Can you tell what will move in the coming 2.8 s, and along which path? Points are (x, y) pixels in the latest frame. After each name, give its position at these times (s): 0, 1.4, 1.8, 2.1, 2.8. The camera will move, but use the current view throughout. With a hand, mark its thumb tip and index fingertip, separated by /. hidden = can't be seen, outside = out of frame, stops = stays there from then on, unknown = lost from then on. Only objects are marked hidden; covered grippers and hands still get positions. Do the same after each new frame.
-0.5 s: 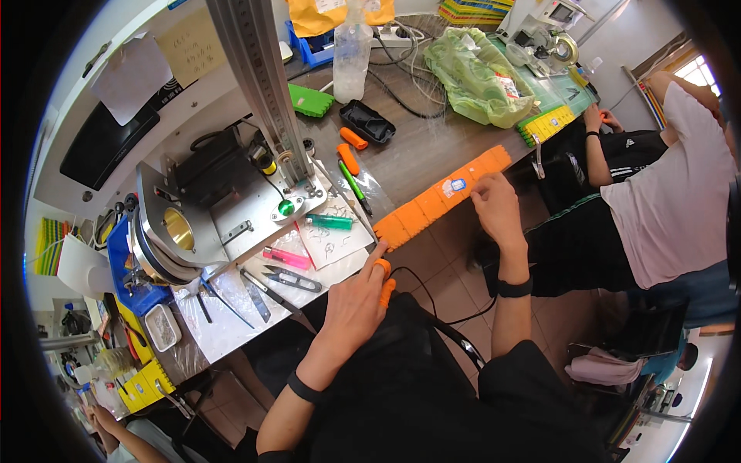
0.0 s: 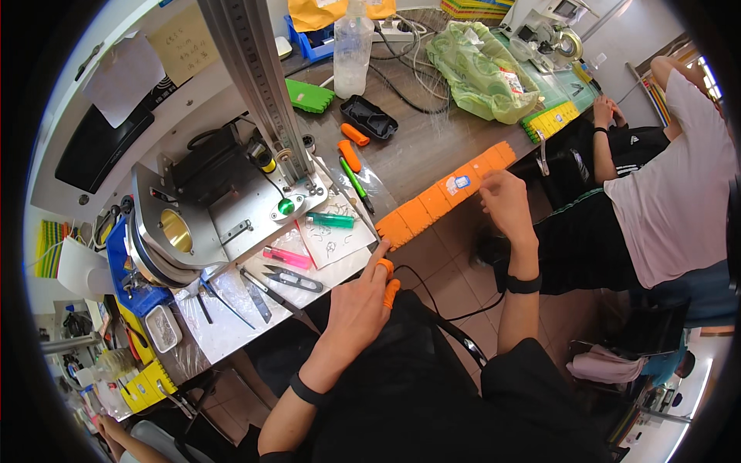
thin wire strand: (433, 215) (270, 340) (251, 330) (242, 332) hidden
left hand: (392, 286)/(384, 276) (276, 345)/(242, 331) (219, 323)/(224, 310) (224, 321)/(230, 309) (199, 334)/(202, 325)
right hand: (486, 189)/(485, 186) (280, 351)/(274, 342) (267, 338)/(251, 313) (252, 346)/(242, 323) unknown

